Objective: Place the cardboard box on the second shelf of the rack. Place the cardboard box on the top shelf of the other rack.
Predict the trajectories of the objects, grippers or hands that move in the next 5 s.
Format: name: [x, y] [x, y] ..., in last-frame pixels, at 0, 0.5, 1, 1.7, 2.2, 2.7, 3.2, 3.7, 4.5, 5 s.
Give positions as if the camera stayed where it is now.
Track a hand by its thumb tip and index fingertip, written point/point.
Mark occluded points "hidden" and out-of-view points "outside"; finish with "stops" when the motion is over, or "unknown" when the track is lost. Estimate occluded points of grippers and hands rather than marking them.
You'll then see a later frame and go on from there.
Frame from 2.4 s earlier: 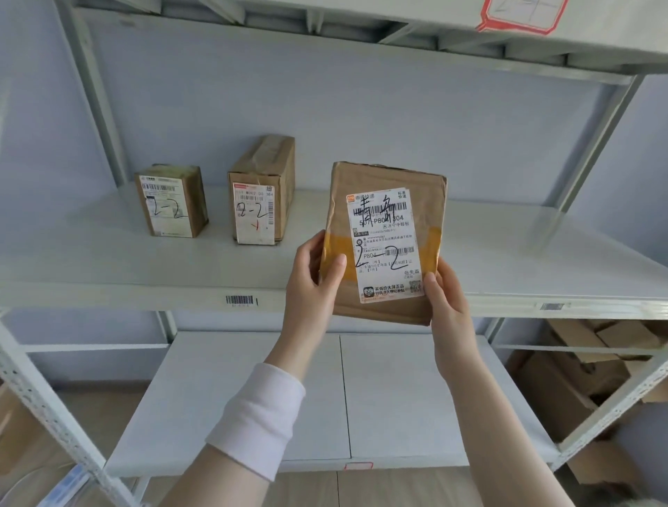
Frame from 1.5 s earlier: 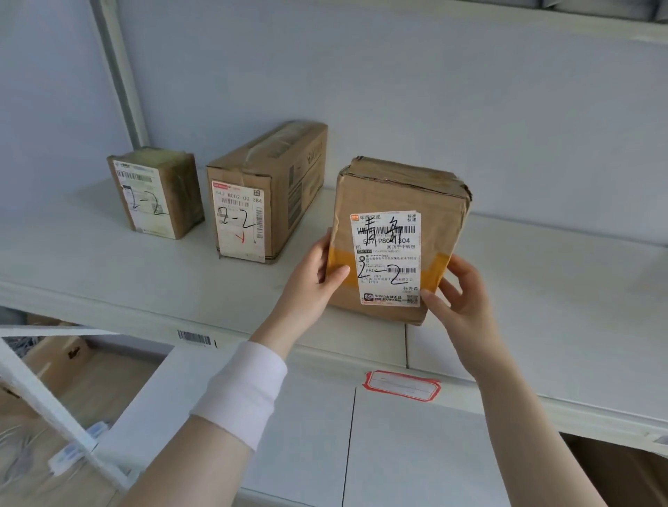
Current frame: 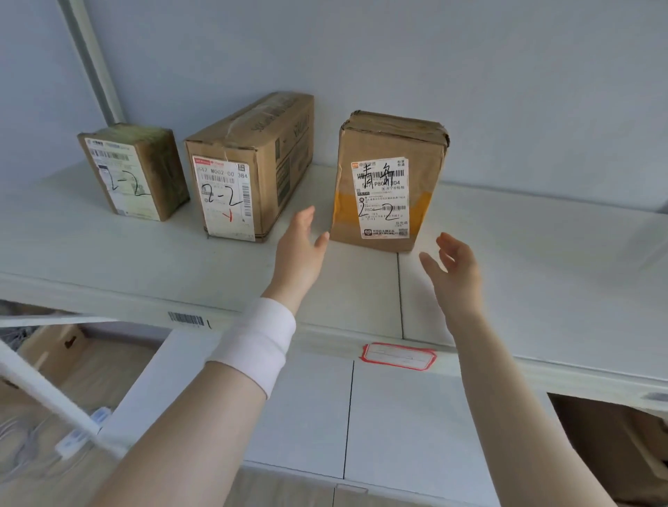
left hand: [323, 235]/[310, 209] [275, 372]/[272, 332] outside unknown
right hand: [423, 253]/[440, 235] [378, 370]/[380, 331] outside unknown

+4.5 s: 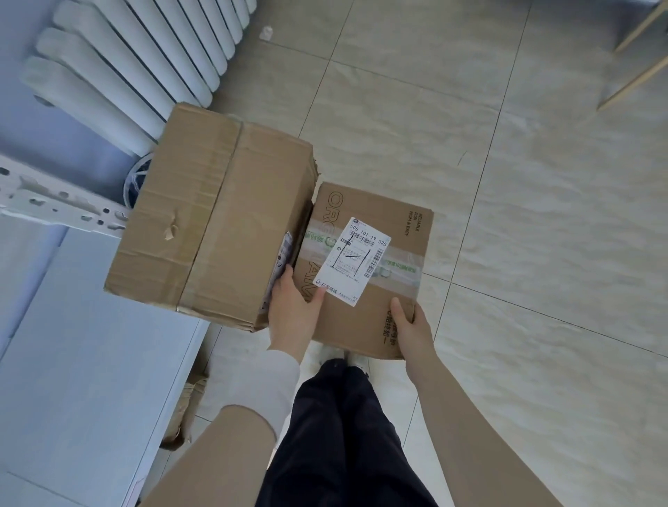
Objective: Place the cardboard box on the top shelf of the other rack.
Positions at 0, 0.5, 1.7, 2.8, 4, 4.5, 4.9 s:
wide cardboard box with green-printed tape: [362, 269] [413, 296] hidden hidden hidden hidden hidden
left hand: [322, 283]/[284, 260] [362, 328]/[323, 298] unknown
right hand: [394, 297]/[399, 293] [466, 331]/[463, 317] unknown

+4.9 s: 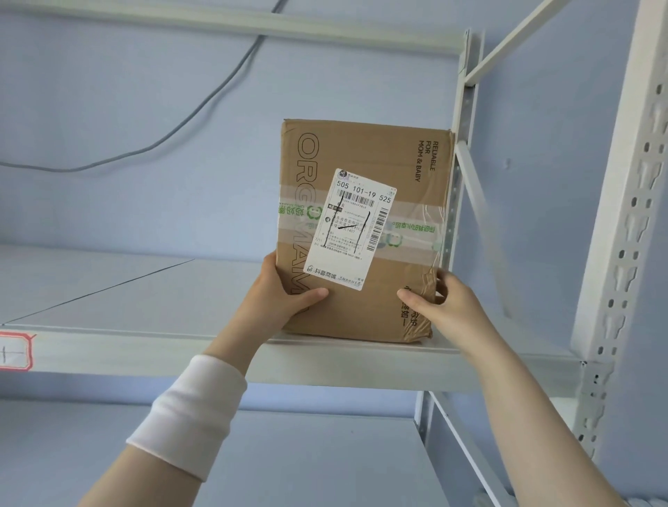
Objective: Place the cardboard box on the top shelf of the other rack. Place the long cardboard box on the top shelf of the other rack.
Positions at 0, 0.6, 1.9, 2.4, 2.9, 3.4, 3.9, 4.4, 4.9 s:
wide cardboard box with green-printed tape: [362, 230] [352, 230] stops
left hand: [324, 289]/[287, 250] [328, 273]/[311, 264] [331, 298]/[328, 261] [396, 456]/[413, 388] outside outside outside outside outside
right hand: [397, 293]/[417, 265] [376, 275]/[391, 266] [383, 316]/[413, 277] [453, 501]/[475, 439] outside outside outside outside outside

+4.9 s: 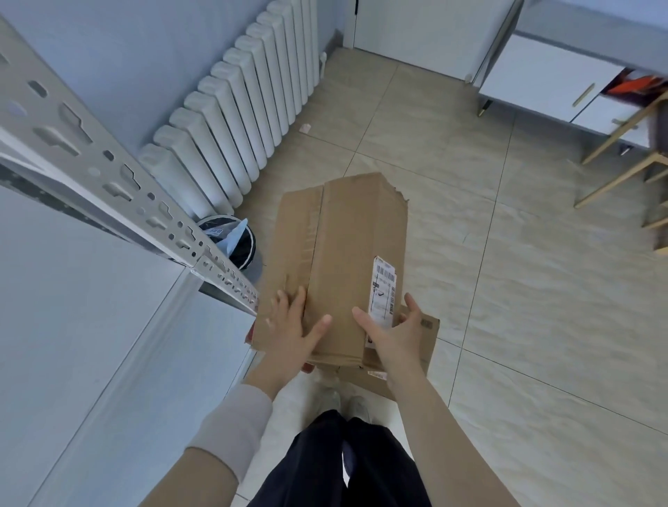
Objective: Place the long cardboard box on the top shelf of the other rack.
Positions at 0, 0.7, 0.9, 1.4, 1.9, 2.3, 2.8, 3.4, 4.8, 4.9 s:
long plain cardboard box: [332, 270] [327, 275] [328, 286] [374, 417] outside hidden hidden hidden hidden hidden
left hand: [329, 313]/[298, 284] [325, 314]/[298, 288] [327, 326]/[301, 303] [393, 494]/[349, 455] outside unknown
right hand: [351, 308]/[404, 290] [355, 312]/[351, 306] [360, 317]/[359, 310] [436, 438]/[407, 403] outside unknown

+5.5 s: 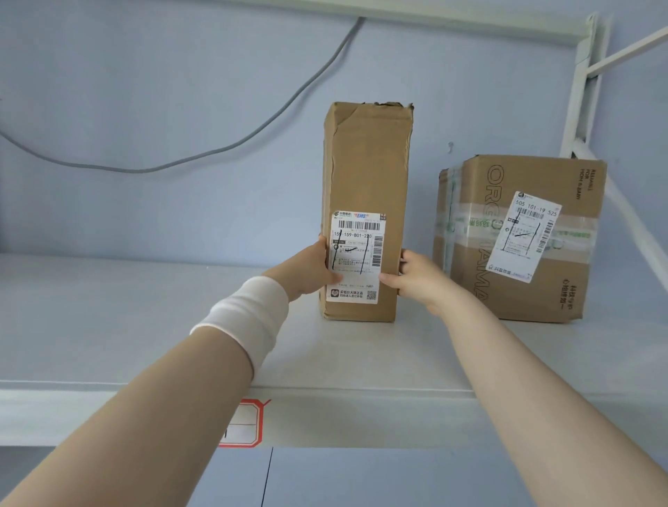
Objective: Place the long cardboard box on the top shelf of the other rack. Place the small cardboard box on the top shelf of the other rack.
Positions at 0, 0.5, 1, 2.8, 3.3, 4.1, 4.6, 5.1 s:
left hand: [338, 279]/[339, 247] [335, 276]/[336, 254] [369, 284]/[362, 252] outside outside outside outside outside
right hand: [377, 279]/[379, 258] [370, 276]/[380, 256] [402, 306]/[426, 268] unknown

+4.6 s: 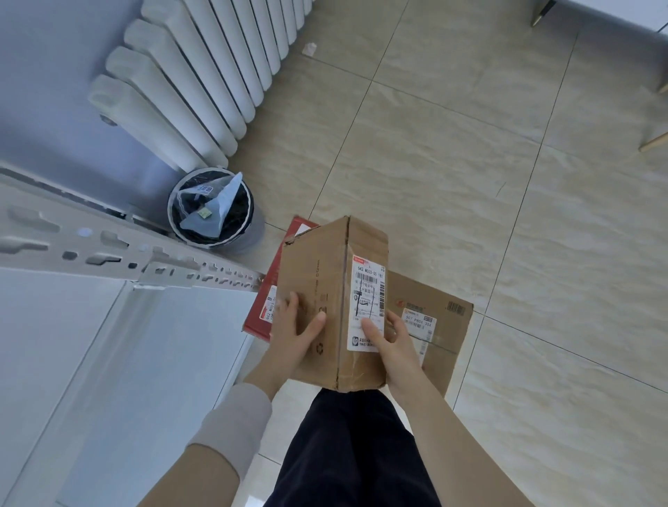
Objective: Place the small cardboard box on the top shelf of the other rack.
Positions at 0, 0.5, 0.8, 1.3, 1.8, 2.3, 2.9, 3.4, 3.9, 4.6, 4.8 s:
small narrow cardboard box: [334, 303] [334, 336] [365, 465] outside hidden hidden hidden hidden hidden hidden hidden
left hand: [332, 307]/[301, 285] [327, 351]/[301, 320] [353, 473]/[327, 432] outside unknown
right hand: [360, 320]/[374, 308] [366, 342]/[363, 315] [399, 453]/[380, 413] outside unknown

